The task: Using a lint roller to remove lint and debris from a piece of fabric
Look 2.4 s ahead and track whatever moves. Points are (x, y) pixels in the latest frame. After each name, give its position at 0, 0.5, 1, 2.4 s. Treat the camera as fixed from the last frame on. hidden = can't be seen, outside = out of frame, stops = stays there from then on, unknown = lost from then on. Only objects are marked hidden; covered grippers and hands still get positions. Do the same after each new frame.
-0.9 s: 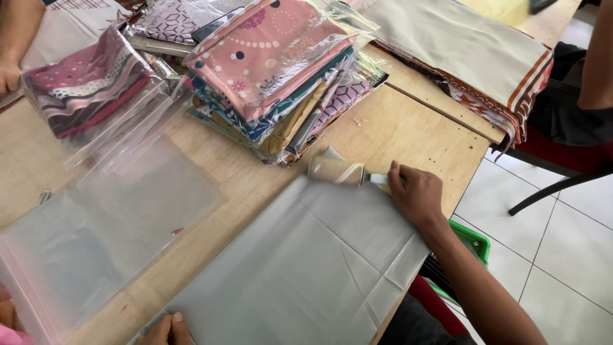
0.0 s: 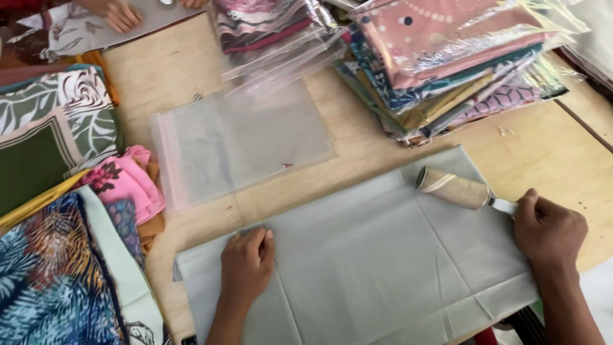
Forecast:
lint roller with pale blue handle: (463, 192) (488, 170) (466, 186) (489, 167)

